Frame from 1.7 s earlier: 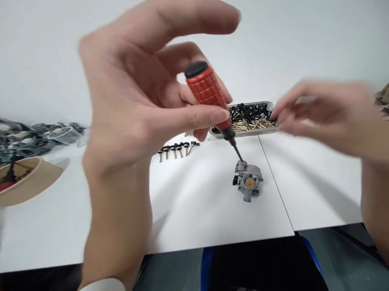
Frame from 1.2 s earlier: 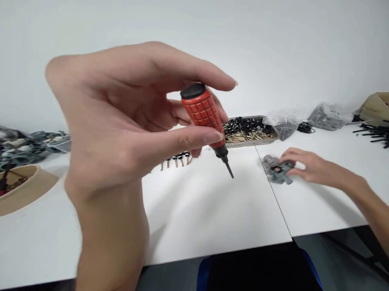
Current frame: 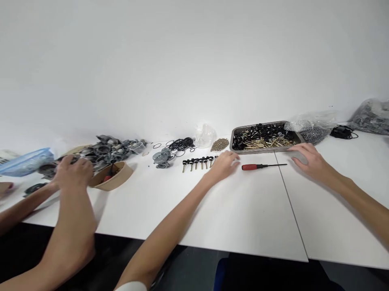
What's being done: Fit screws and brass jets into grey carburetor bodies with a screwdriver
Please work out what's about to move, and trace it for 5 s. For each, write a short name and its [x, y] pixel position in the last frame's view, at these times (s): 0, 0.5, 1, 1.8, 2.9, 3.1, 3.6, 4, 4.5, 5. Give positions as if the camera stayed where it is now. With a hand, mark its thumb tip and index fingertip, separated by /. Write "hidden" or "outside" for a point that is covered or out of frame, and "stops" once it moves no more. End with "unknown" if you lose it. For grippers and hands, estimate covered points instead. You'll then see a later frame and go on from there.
grey carburetor body: [163, 158] [167, 159] [204, 154] [268, 179] [262, 197] stops
brass shaft with black lever: hidden hidden hidden hidden [234, 198] [237, 197] [237, 198] [252, 199] stops
left hand: [238, 163]/[239, 161] [176, 152]/[166, 153] [211, 156]/[204, 148] [217, 156]/[218, 153] [231, 195]/[227, 199] [235, 193]/[232, 198] [238, 192]/[235, 200] [248, 201]/[250, 201] [246, 200]/[245, 197] [249, 200]/[250, 200]
right hand: [292, 156]/[287, 150] [290, 160]/[284, 157] [280, 168]/[276, 161] [269, 185]/[264, 177] [265, 220]/[250, 180] stops

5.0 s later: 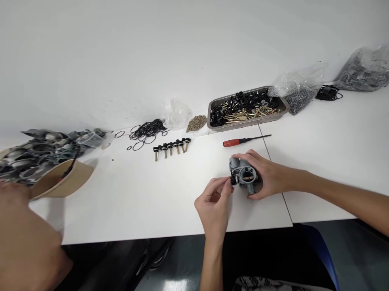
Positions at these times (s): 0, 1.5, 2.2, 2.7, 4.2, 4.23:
red-handled screwdriver: [241, 141] [165, 125] [166, 126] [158, 126] [165, 125] [165, 124]
left hand: [231, 181]/[233, 181] [168, 117]/[163, 122] [165, 118]/[163, 123] [152, 116]/[153, 125] [155, 115]/[158, 125] [155, 114]/[159, 124]
right hand: [250, 196]/[231, 159] [252, 96]/[253, 100] [242, 119]/[243, 120] [242, 113]/[243, 114] [244, 177]/[236, 172] [244, 178]/[236, 172]

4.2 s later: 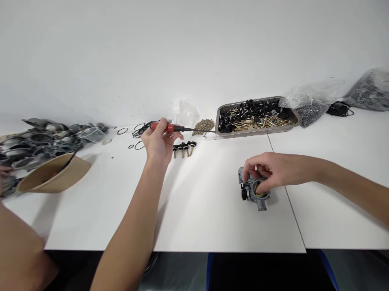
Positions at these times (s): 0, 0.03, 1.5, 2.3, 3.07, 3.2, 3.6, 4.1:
red-handled screwdriver: [175, 128] [175, 127] [179, 128] [179, 129] [179, 129] [179, 128] [179, 129] [199, 134]
left hand: [166, 117]/[168, 127] [167, 116]/[169, 127] [172, 115]/[171, 129] [171, 116]/[172, 130] [173, 116]/[172, 129] [172, 116]/[172, 129] [172, 115]/[173, 131] [189, 115]/[192, 130]
right hand: [256, 192]/[246, 184] [256, 192]/[247, 184] [263, 189]/[273, 196] [256, 176]/[267, 183] [255, 183]/[265, 189] [255, 185]/[265, 190] [255, 187]/[256, 178] [245, 159]/[245, 152]

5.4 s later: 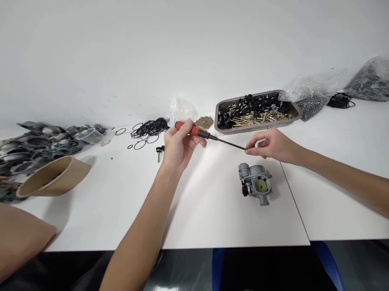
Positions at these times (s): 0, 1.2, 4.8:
red-handled screwdriver: [202, 133] [191, 129] hidden
grey carburetor body: [256, 183] [256, 183] [253, 174]
left hand: [193, 113]/[194, 128] [185, 107]/[186, 125] unknown
right hand: [243, 154]/[247, 153] [237, 180]/[239, 188] [255, 205]/[238, 190]

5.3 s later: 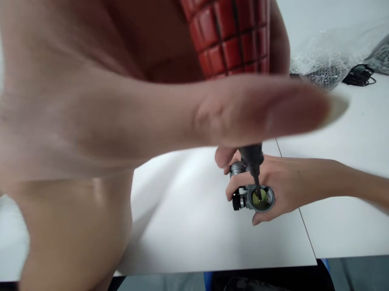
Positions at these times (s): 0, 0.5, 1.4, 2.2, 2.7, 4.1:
grey carburetor body: [254, 194] hidden hidden hidden hidden outside

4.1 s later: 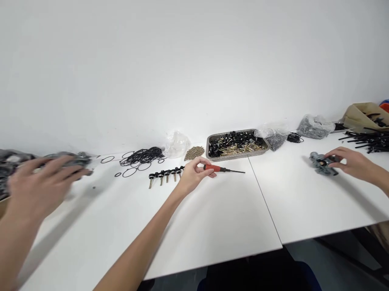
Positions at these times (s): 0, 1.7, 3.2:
right hand: [323, 157]/[323, 159] [269, 153]/[266, 150] [242, 192]/[238, 182]

